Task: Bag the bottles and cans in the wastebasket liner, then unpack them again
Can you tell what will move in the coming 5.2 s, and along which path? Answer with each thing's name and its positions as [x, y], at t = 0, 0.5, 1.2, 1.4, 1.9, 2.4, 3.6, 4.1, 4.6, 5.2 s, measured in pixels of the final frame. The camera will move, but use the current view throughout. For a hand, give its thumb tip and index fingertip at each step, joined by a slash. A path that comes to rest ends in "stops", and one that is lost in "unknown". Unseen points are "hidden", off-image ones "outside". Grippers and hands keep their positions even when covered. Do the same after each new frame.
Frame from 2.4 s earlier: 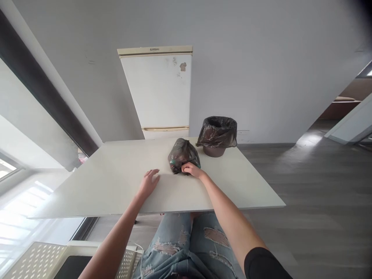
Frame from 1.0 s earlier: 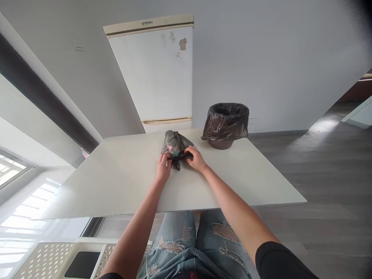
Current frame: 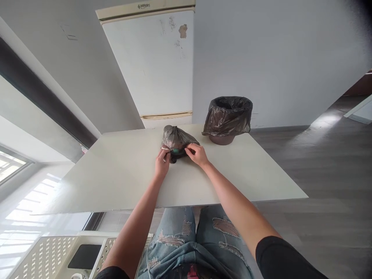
black plastic trash bag: [178, 143] [175, 143] [178, 142] [177, 141] [175, 143] [176, 142] [174, 140] stops
clear bottle with teal cap: hidden hidden hidden [176, 150] [176, 150] [174, 152] [191, 141] [186, 145] [184, 146] [179, 148]
left hand: [169, 153]/[171, 153] [164, 152]/[166, 153] [161, 153]/[166, 147] [167, 153]/[162, 144] [166, 157]/[162, 143] [169, 158]/[168, 145] [175, 156]/[168, 144] [175, 155]/[165, 145] [177, 157]/[166, 147] [179, 160]/[169, 148]
right hand: [186, 149]/[187, 152] [191, 145]/[189, 147] [206, 141]/[205, 139] [201, 140]/[199, 145] [197, 146]/[196, 139] [179, 155]/[172, 148] [215, 134]/[211, 135] [212, 134]/[204, 136] [191, 150]/[189, 136] [185, 154]/[177, 143]

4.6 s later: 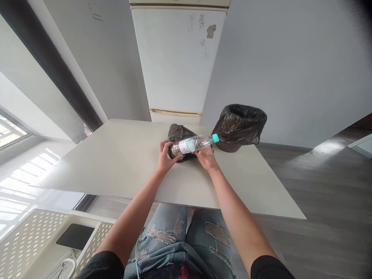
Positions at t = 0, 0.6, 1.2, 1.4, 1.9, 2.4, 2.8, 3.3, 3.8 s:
black plastic trash bag: [183, 135] [183, 135] [185, 142] [184, 143] [186, 142] [188, 142] [189, 143] stops
clear bottle with teal cap: [193, 145] [188, 146] [131, 130] [126, 138] [128, 135] stops
orange soda can: hidden hidden hidden hidden [179, 153] [178, 153] [180, 155] [178, 155] [171, 155]
left hand: [182, 155]/[174, 143] [184, 158]/[177, 144] [141, 143]/[133, 141] [138, 146]/[130, 146] [139, 147]/[126, 143] [166, 154]/[168, 149] [168, 154]/[171, 151] [172, 162]/[169, 147] [167, 158]/[168, 146]
right hand: [199, 151]/[199, 137] [192, 153]/[185, 141] [191, 149]/[189, 147] [188, 150]/[187, 149] [184, 154]/[183, 145] [176, 156]/[177, 148] [186, 149]/[185, 147] [187, 151]/[181, 151] [179, 163]/[174, 153]

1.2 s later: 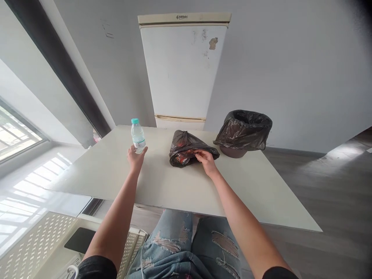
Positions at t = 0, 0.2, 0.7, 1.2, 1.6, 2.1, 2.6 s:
clear bottle with teal cap: [138, 136] [133, 143] [135, 141] stops
orange soda can: hidden hidden [184, 158] [183, 159] [185, 161] [183, 161] [176, 160]
left hand: [147, 148]/[139, 147] [144, 151]/[136, 151] [145, 152]/[133, 148] [171, 159]/[173, 154] [173, 159]/[176, 156] [178, 167]/[174, 152] [172, 164]/[174, 151]
right hand: [195, 154]/[194, 152] [193, 156]/[192, 155] [189, 159]/[187, 150] [181, 161]/[182, 153] [191, 154]/[189, 152] [192, 156]/[186, 157] [184, 169]/[179, 158]

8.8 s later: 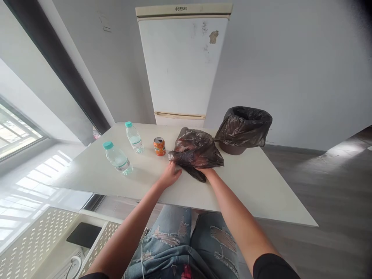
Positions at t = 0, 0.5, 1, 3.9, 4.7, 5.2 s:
black plastic trash bag: [195, 152] [196, 152] [196, 153] [348, 211] [210, 184] [219, 186]
left hand: [180, 170]/[182, 159] [179, 169]/[180, 158] [180, 168]/[181, 157] [178, 163]/[181, 161] [183, 178]/[189, 173] [175, 179]/[181, 165]

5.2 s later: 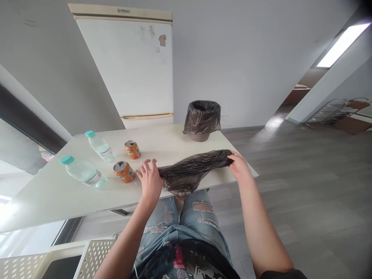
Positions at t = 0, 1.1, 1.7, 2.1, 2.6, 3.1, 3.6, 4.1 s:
black plastic trash bag: [192, 170] [197, 162] [191, 166] [179, 173] [180, 173] [186, 172] [189, 170] [192, 166]
left hand: [154, 176]/[156, 162] [159, 170]/[161, 162] [165, 181]/[161, 164] [215, 172]/[212, 159] [202, 171]/[197, 159] [166, 175]/[162, 165] [163, 170]/[159, 161] [169, 170]/[167, 160]
right hand: [227, 154]/[228, 149] [229, 155]/[228, 151] [220, 158]/[219, 154] [214, 161]/[212, 160] [215, 162]/[214, 160] [217, 161]/[216, 159] [221, 160]/[219, 157] [223, 159]/[220, 159]

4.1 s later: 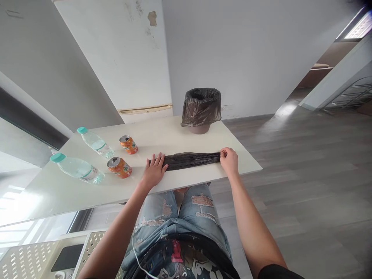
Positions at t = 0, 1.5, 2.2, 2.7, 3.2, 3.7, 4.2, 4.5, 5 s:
black plastic trash bag: [189, 160] [187, 160] [187, 159] [180, 156] [168, 159] [168, 160] [168, 160] [165, 160] [165, 159]
left hand: [166, 165]/[164, 155] [161, 163]/[158, 154] [153, 164]/[152, 157] [155, 165]/[152, 157] [152, 164]/[151, 155] [154, 166]/[154, 158] [157, 165]/[159, 156] [156, 167]/[159, 157] [154, 168]/[156, 156]
right hand: [223, 153]/[220, 152] [220, 152]/[220, 157] [221, 156]/[225, 159] [197, 148]/[200, 140] [164, 166]/[157, 164] [172, 158]/[168, 159] [165, 168]/[160, 167] [172, 158]/[169, 151] [173, 159]/[171, 151]

